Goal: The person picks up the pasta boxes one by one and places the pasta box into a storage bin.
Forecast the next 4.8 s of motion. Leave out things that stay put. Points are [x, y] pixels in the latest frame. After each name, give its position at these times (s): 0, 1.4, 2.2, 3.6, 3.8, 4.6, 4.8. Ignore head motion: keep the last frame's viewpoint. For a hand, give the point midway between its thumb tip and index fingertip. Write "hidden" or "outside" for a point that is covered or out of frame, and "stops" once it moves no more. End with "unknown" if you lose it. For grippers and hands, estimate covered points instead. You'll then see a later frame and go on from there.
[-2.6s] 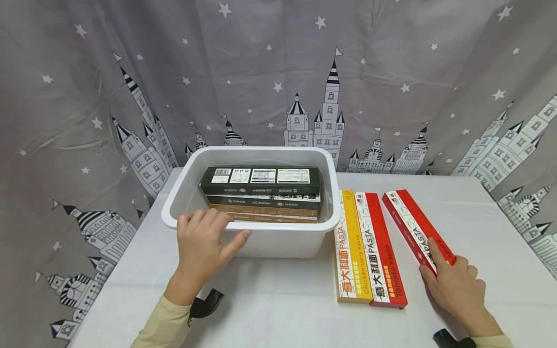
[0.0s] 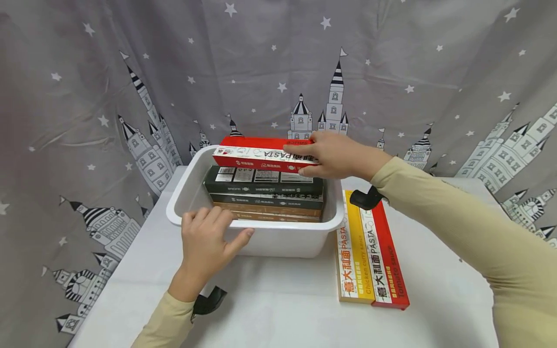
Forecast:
red pasta box: [268, 154] [257, 165] [261, 166] stops
right hand: [282, 163] [265, 172] [268, 173] [341, 158] [357, 163] [382, 221] [376, 234]

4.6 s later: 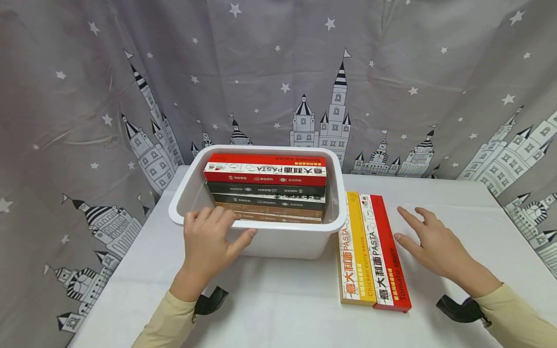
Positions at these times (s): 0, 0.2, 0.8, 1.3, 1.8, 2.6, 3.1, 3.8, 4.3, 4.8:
red pasta box: [383, 249] [383, 249] [383, 249] [383, 249] [392, 248] [403, 237] [402, 237] [402, 232] [406, 194] [366, 151]
right hand: [385, 223] [379, 235] [365, 250] [360, 256] [377, 259] [395, 261] [396, 261] [399, 252] [408, 213] [378, 177]

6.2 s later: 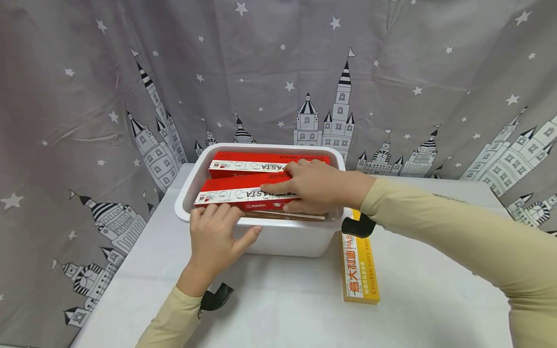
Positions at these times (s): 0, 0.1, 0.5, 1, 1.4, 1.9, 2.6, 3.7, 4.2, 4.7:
red pasta box: [259, 191] [259, 192] [260, 198] [263, 202] [264, 204] [263, 208] [264, 212] [271, 216] stops
right hand: [263, 199] [260, 201] [257, 206] [254, 211] [254, 212] [258, 214] [261, 220] [301, 186] [351, 205] [350, 226]

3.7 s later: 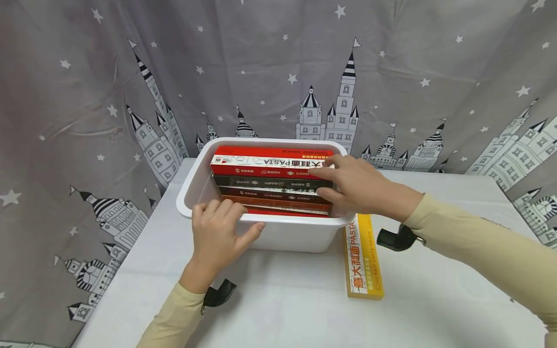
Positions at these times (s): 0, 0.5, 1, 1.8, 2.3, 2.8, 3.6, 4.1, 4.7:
yellow pasta box: [360, 242] [360, 242] [360, 242] [360, 242] [363, 241] [369, 241] [386, 226] [388, 225] [398, 207]
right hand: [305, 182] [356, 201] [354, 223] [347, 231] [337, 239] [353, 244] [381, 242] [382, 242] [400, 223]

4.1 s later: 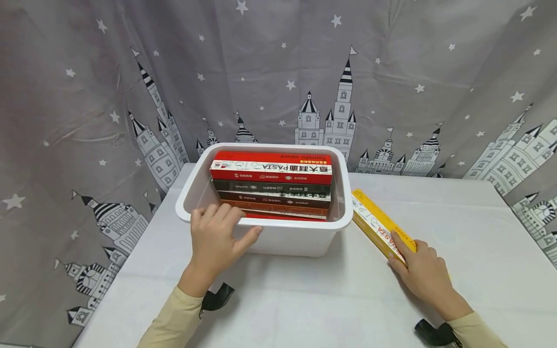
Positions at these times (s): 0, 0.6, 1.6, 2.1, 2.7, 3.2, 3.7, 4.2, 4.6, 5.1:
yellow pasta box: [385, 228] [393, 210] [359, 147] [308, 156] [264, 179] [263, 198] [266, 202] [265, 203] [265, 204] [266, 209]
right hand: [380, 246] [397, 227] [370, 168] [324, 170] [278, 186] [257, 206] [255, 209] [253, 210] [258, 209] [262, 212]

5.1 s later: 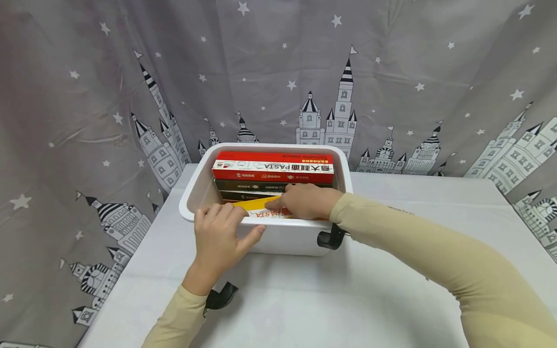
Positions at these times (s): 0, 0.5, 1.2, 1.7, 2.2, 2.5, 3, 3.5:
right hand: [264, 211] [264, 212] [267, 211] [288, 204] [319, 194] [344, 196] [373, 212] unknown

